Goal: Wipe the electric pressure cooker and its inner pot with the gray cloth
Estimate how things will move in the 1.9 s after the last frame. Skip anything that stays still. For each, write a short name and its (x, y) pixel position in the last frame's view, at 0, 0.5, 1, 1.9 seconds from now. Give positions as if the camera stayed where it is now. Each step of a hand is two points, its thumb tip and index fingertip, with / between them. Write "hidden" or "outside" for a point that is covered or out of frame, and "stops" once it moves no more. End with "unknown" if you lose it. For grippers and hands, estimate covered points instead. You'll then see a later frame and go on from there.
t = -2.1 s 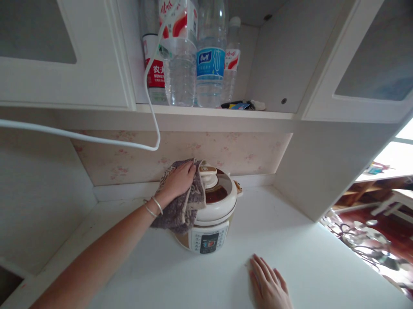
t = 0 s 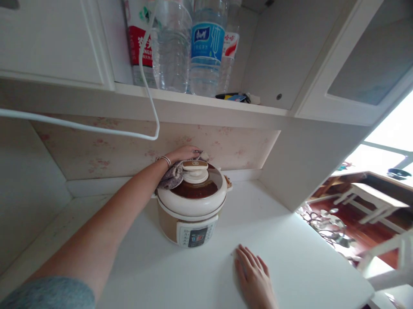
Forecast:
gray patterned cloth: (176, 173) (166, 202) (187, 200) (207, 171)
left hand: (201, 155)/(201, 154) (181, 159)/(184, 155) (200, 168)/(208, 160) (151, 187)/(157, 178)

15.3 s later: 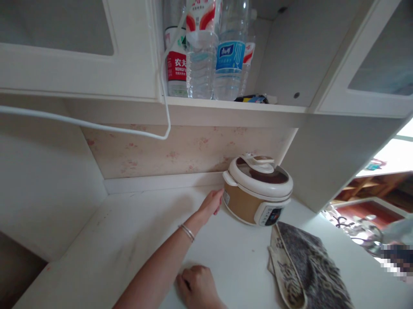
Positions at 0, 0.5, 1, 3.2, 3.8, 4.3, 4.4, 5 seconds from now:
gold and white electric pressure cooker: (256, 198) (258, 199) (232, 206) (127, 223) stops
white and brown cooker lid: (260, 175) (261, 175) (235, 179) (124, 191) stops
left hand: (223, 190)/(222, 199) (233, 178)/(234, 186) (203, 182)/(205, 191) (129, 276)/(132, 298) (124, 274)/(127, 276) (183, 257)/(186, 262) stops
right hand: (181, 278)/(183, 287) (187, 277)/(186, 287) (182, 273)/(187, 289) outside (193, 254)/(191, 258) (191, 256)/(188, 261) (191, 256)/(188, 262) (188, 261)/(184, 267)

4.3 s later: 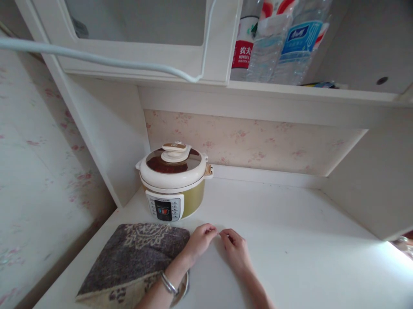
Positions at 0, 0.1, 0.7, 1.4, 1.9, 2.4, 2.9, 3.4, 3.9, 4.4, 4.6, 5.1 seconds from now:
left hand: (218, 230)/(219, 236) (217, 232)/(217, 237) (216, 231)/(215, 236) (217, 231)/(215, 236) (217, 230)/(215, 236) (217, 231)/(215, 235) (217, 230)/(215, 235) (217, 230)/(216, 235) (216, 229)/(214, 234) (214, 225)/(212, 231) (212, 224)/(212, 229) (210, 222)/(209, 225)
right hand: (223, 232)/(219, 237) (223, 232)/(219, 238) (220, 236)/(216, 241) (220, 237)/(214, 241) (220, 237)/(215, 242) (220, 238)/(214, 242) (219, 237)/(214, 241) (219, 238)/(214, 240) (219, 238)/(214, 241) (218, 225)/(214, 230) (219, 190)/(215, 192) (212, 166)/(209, 168)

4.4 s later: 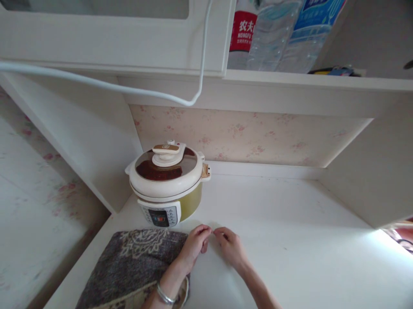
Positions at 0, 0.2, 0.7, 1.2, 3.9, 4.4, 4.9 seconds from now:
gold and white electric pressure cooker: (168, 195) (168, 195) (172, 194) (215, 198) (239, 189) stops
white and brown cooker lid: (166, 167) (166, 167) (168, 167) (217, 170) hidden (305, 208) (306, 209)
left hand: (213, 231)/(211, 236) (211, 229)/(211, 233) (208, 227)/(207, 230) (212, 233)/(214, 240) (211, 229)/(199, 216) (218, 221)/(209, 206) (220, 173)/(220, 177)
right hand: (217, 229)/(213, 233) (216, 193)/(213, 194) (208, 167)/(206, 170) (250, 167)/(247, 170) unknown

